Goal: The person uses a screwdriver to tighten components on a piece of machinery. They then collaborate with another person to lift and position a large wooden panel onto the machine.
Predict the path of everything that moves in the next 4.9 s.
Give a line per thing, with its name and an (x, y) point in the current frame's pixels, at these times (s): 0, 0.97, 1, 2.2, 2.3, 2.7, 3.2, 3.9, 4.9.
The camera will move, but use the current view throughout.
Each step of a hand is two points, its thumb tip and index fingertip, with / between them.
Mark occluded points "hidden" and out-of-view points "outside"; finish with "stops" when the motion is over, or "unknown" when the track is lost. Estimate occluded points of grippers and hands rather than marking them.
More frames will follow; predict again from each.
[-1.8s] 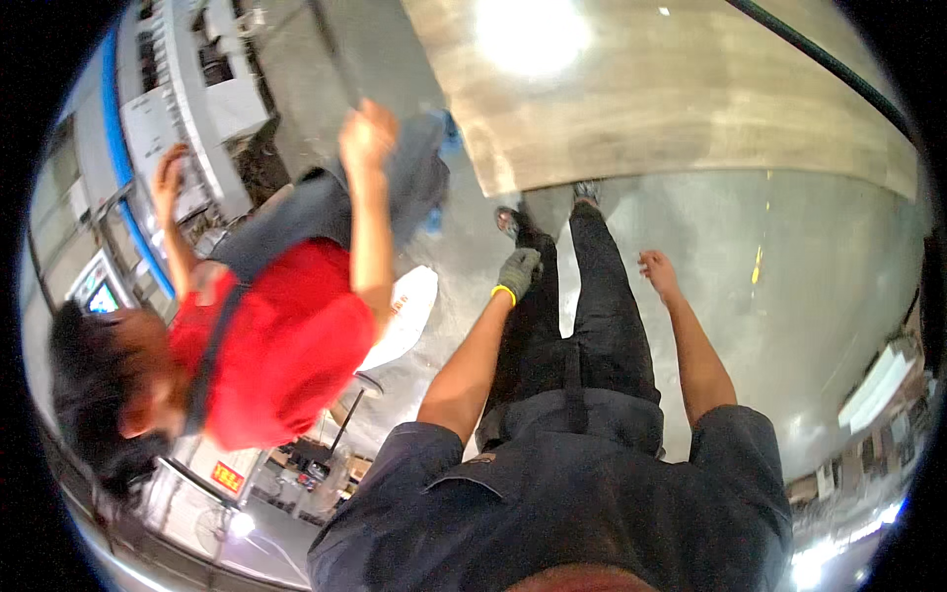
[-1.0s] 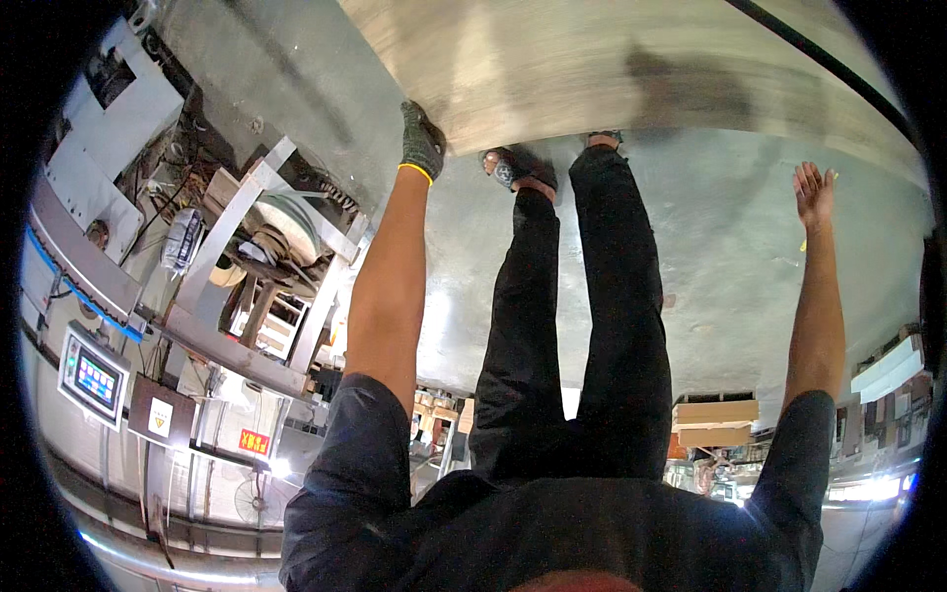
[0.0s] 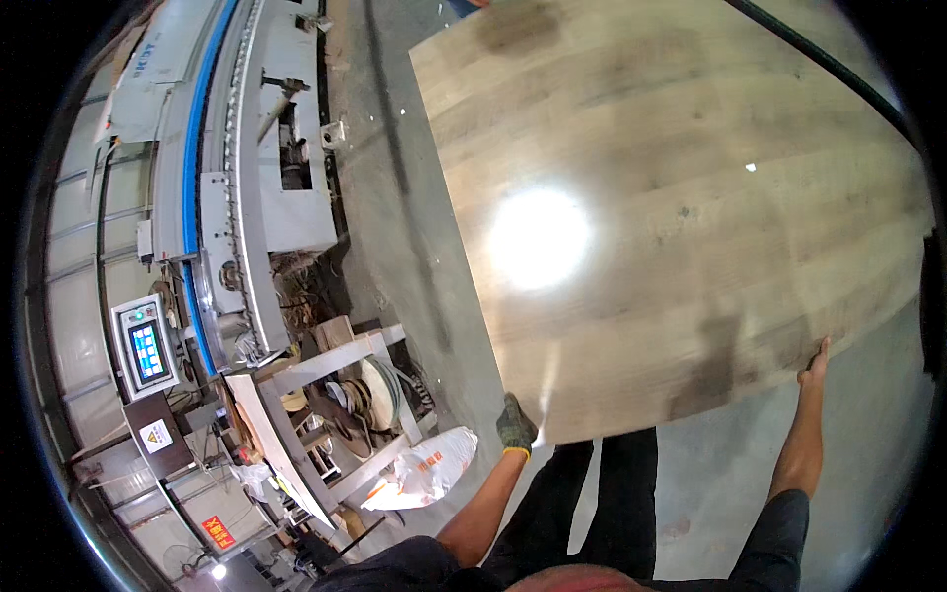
large wood-grain panel: (658, 200) (607, 143) (598, 149) (449, 346) (472, 327) (470, 313) (475, 331) (463, 364) (491, 353)
left hand: (521, 412)/(506, 391) (389, 463)/(375, 447) (379, 465)/(367, 449) (406, 552)/(428, 530) (416, 552)/(439, 531) (420, 544)/(443, 522) (415, 533)/(418, 513) (477, 585)/(499, 567) (447, 591)/(461, 570)
right hand: (829, 335)/(814, 336) (823, 376)/(802, 366) (817, 380)/(796, 368) (564, 541)/(546, 517) (690, 535)/(667, 508) (745, 494)/(728, 479) (708, 560)/(688, 542) outside (841, 551)/(844, 531)

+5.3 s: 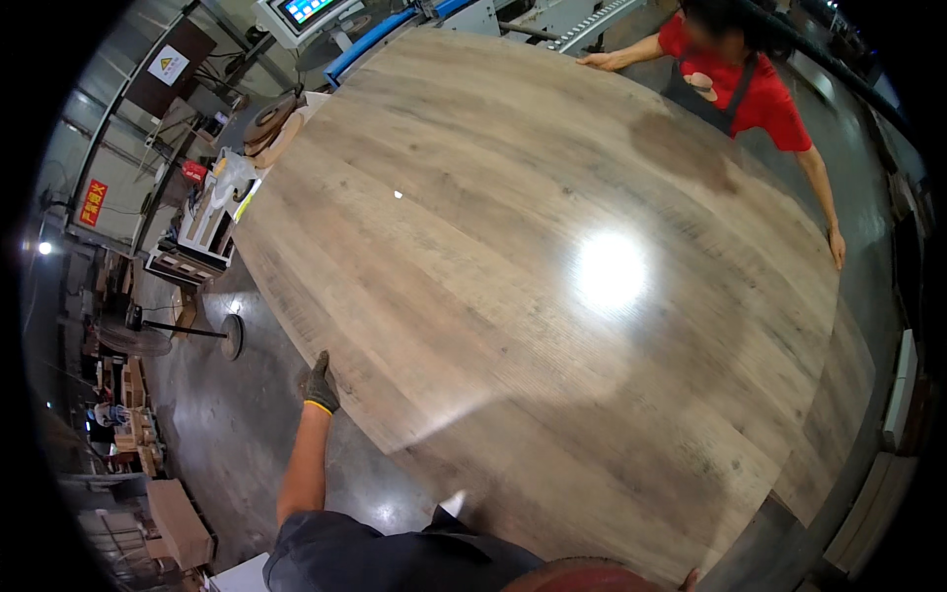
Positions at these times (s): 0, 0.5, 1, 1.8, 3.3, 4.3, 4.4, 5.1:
large wood-grain panel: (540, 281) (541, 260) (567, 249) (590, 207) (641, 118) (659, 88) (641, 57) (752, 44)
left hand: (325, 353)/(336, 347) (317, 341)/(330, 345) (327, 319)/(343, 327) (378, 260)/(394, 269) (628, 191)/(647, 211) (670, 169)/(659, 164) (649, 133)/(640, 124) (469, 366)/(466, 354)
right hand: (695, 571)/(679, 579) (701, 568)/outside (720, 565)/(692, 580) (773, 476)/(757, 484) (796, 369)/(797, 382) (637, 509)/(629, 513) (633, 490)/(625, 494) (646, 474)/(638, 478)

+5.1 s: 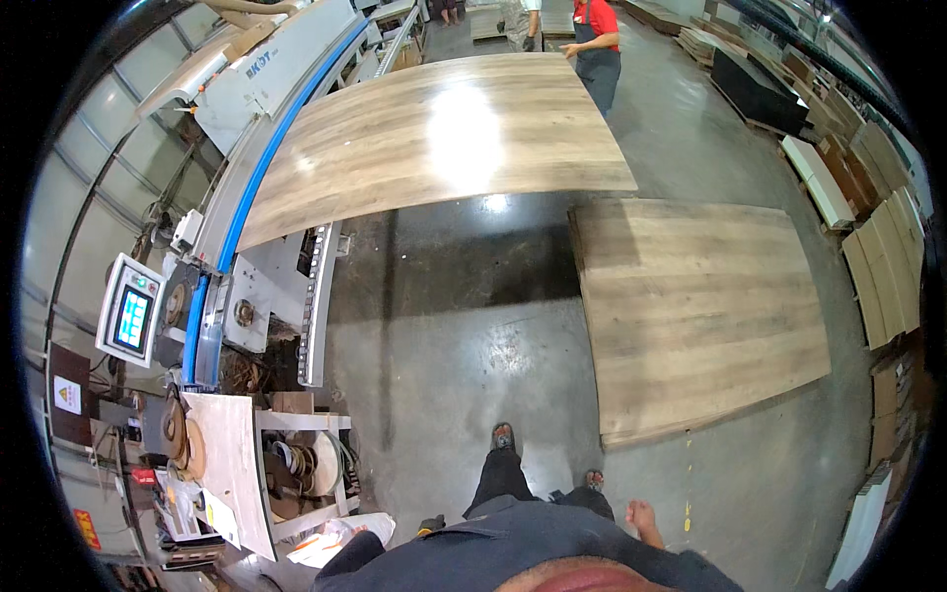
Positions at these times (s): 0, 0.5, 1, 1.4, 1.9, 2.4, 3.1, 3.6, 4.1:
large wood-grain panel: (703, 311) (703, 311) (703, 311) (703, 311) (653, 403) (658, 401) (661, 351) (647, 353) (607, 333)
left hand: (444, 526)/(437, 518) (494, 517)/(492, 520) (482, 541)/(481, 550) (516, 524)/(517, 526) (544, 497)/(544, 493) (593, 443)/(595, 452) (594, 468)/(586, 467) (518, 506)/(497, 490) (423, 489)/(407, 478)
right hand: (633, 501)/(629, 508) (645, 464)/(643, 471) (631, 458)/(625, 462) (621, 427)/(618, 440) (617, 427)/(620, 437) (632, 446)/(630, 449) (624, 482)/(618, 482) (730, 452)/(710, 455) (697, 458)/(681, 455)

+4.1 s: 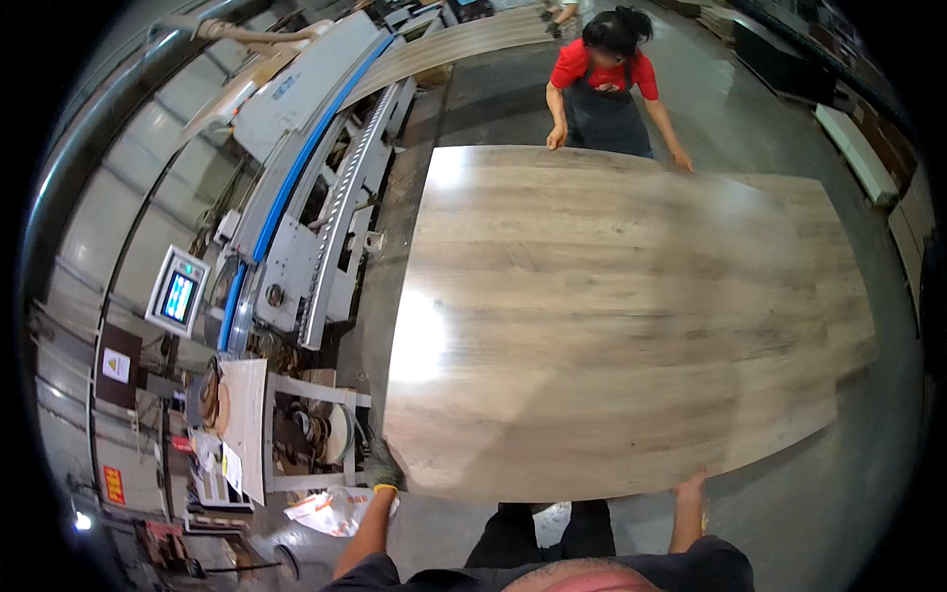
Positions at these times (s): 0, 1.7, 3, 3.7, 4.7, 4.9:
large wood-grain panel: (607, 318) (342, 396) (341, 454) (387, 443) stops
left hand: (388, 450)/(377, 438) (349, 523)/(369, 509) (379, 563)/(402, 554) (370, 564)/(402, 555) (301, 529)/(320, 534) (302, 528)/(320, 532)
right hand: (704, 466)/(689, 462) (551, 512)/(535, 510) outside (682, 573)/(693, 562) (713, 580)/(721, 571) (718, 579)/(728, 570)

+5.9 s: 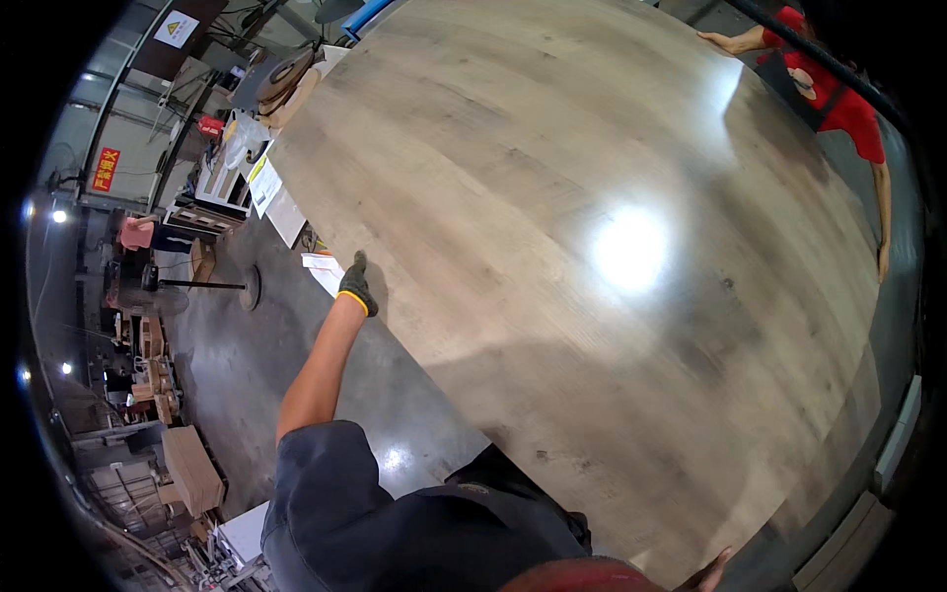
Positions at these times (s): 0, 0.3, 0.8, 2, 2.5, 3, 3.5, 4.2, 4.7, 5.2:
large wood-grain panel: (592, 252) (607, 217) (639, 163) (675, 106) (693, 87) (709, 53) outside stops
large wood-grain panel: (840, 444) (840, 444) (840, 444) (840, 444) (840, 444) (840, 444) (840, 444) (708, 368) (759, 347) (773, 329)
left hand: (360, 248)/(375, 263) (383, 226)/(405, 233) (489, 241)/(503, 243) (596, 125)/(608, 140) (627, 91)/(640, 109) (650, 70)/(661, 87) (673, 70)/(674, 79) (650, 335)/(644, 342) (645, 359)/(637, 355) (639, 346)/(628, 357)
right hand: (729, 552)/(717, 550) (754, 523)/(740, 523) (778, 484)/(761, 493) (840, 363)/(829, 379) (847, 315)/(841, 333) (837, 335)/(826, 348) (721, 429)/(713, 436) (633, 472)/(623, 470) (654, 499)/(649, 496) (737, 484)/(724, 478)

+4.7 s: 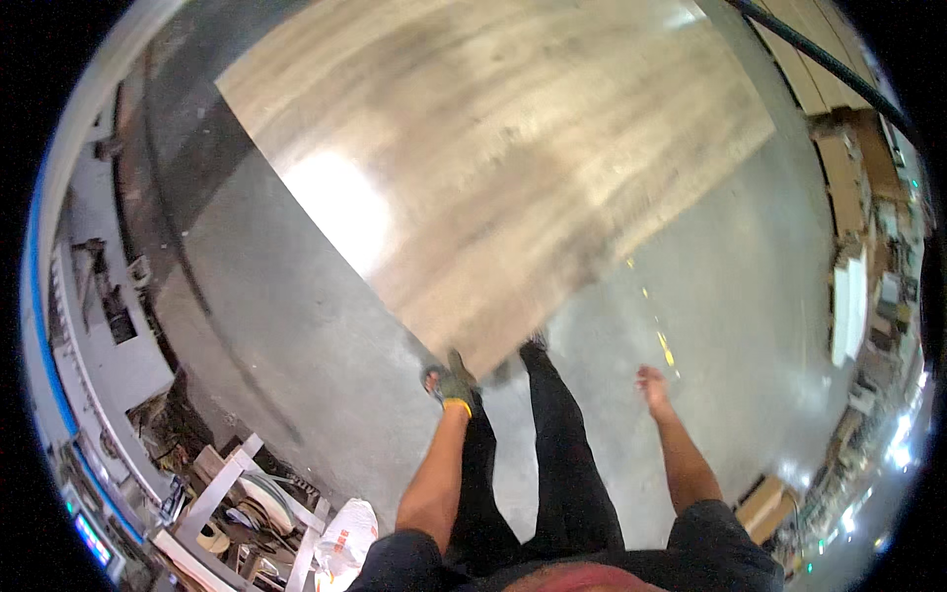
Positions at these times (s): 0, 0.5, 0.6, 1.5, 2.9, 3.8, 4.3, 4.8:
large wood-grain panel: (496, 148) (463, 125) (433, 125) (200, 536) (281, 487) (284, 549) (286, 549) (278, 547)
left hand: (449, 352)/(446, 350) (391, 453)/(410, 452) (384, 468)/(397, 466) outside outside outside outside outside
right hand: (645, 365)/(639, 366) (684, 234)/(666, 243) (660, 227)/(643, 234) (500, 439)/(474, 441) (672, 303)/(689, 295) (740, 467)/(735, 465) (754, 458)/(740, 442) (758, 457)/(753, 470)

